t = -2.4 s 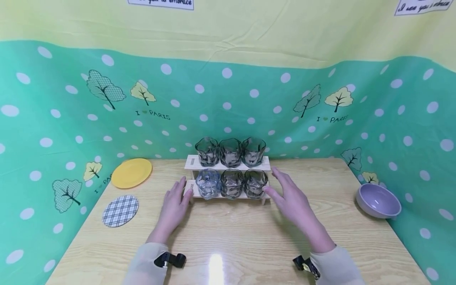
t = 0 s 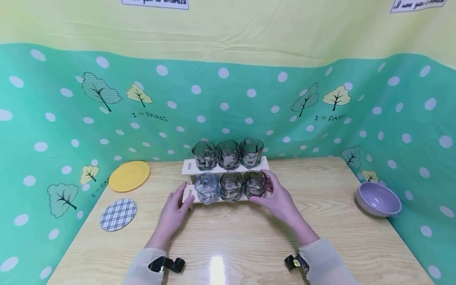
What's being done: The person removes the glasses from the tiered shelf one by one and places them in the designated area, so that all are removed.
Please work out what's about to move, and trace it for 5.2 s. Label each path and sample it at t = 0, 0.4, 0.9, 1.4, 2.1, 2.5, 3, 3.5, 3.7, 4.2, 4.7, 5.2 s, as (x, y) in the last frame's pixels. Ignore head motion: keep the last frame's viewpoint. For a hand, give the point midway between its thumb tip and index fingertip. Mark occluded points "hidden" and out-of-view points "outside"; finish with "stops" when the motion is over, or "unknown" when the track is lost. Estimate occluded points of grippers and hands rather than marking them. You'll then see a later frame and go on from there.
smoky brown glass: (255, 184) (256, 184) (263, 182) (277, 175) (290, 168) (288, 167) (284, 168) (282, 170) stops
right hand: (254, 184) (256, 185) (263, 182) (278, 175) (291, 168) (289, 167) (285, 167) (282, 169) stops

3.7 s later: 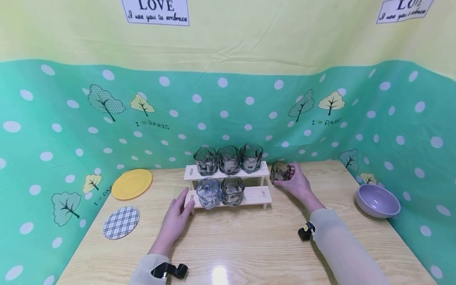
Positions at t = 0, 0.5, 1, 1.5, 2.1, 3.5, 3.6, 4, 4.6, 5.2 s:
right hand: (281, 174) (280, 174) (280, 175) (280, 175) (290, 172) (242, 183) (240, 184) (236, 188) (233, 191) (231, 190)

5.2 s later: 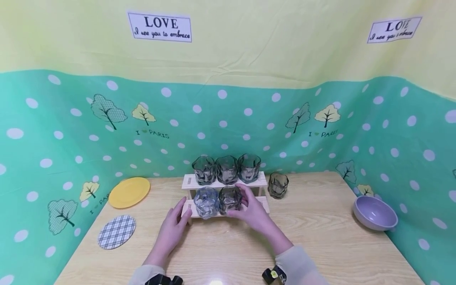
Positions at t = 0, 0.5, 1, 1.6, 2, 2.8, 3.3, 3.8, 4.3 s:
smoky brown glass: (230, 200) (230, 200) (230, 201) (233, 202) (240, 201) (266, 195) (282, 187) (299, 182) (307, 181)
right hand: (229, 199) (228, 199) (228, 201) (230, 203) (237, 202) (263, 194) (281, 186) (298, 178) (308, 177)

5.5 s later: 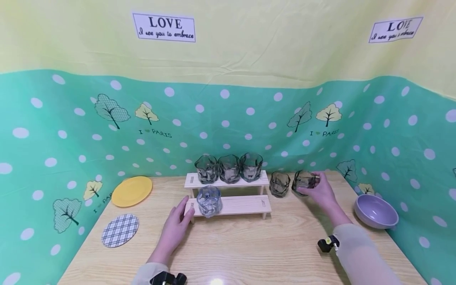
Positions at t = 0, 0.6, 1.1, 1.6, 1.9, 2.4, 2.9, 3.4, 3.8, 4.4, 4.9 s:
right hand: (304, 181) (301, 184) (301, 183) (302, 183) (304, 180) (300, 177) (280, 180) (254, 188) (234, 194) (215, 196) (211, 197)

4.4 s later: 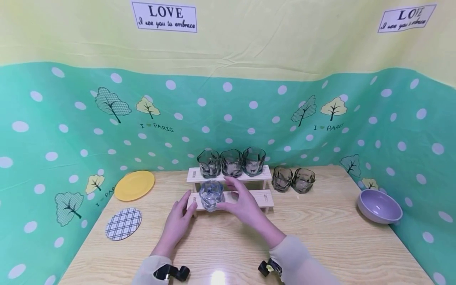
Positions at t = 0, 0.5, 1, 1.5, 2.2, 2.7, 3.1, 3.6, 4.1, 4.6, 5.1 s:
pale blue glass: (212, 195) (212, 195) (212, 195) (213, 195) (213, 194) (214, 196) (221, 197) (235, 196) (254, 194) (284, 191) (310, 187)
right hand: (218, 191) (213, 192) (211, 192) (208, 193) (207, 193) (208, 196) (215, 195) (229, 196) (249, 193) (280, 190) (308, 185)

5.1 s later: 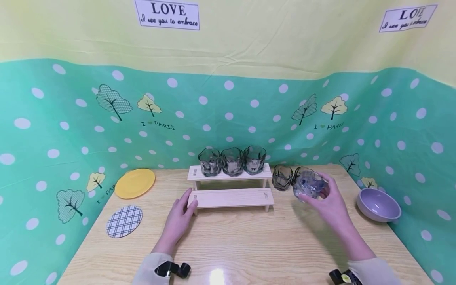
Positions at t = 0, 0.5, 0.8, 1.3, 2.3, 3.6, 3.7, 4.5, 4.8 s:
pale blue glass: (310, 185) (326, 184) (329, 184) (330, 183) (325, 179) stops
right hand: (308, 184) (326, 182) (331, 181) (332, 181) (326, 178) (326, 174) (326, 174) (304, 161) (290, 160)

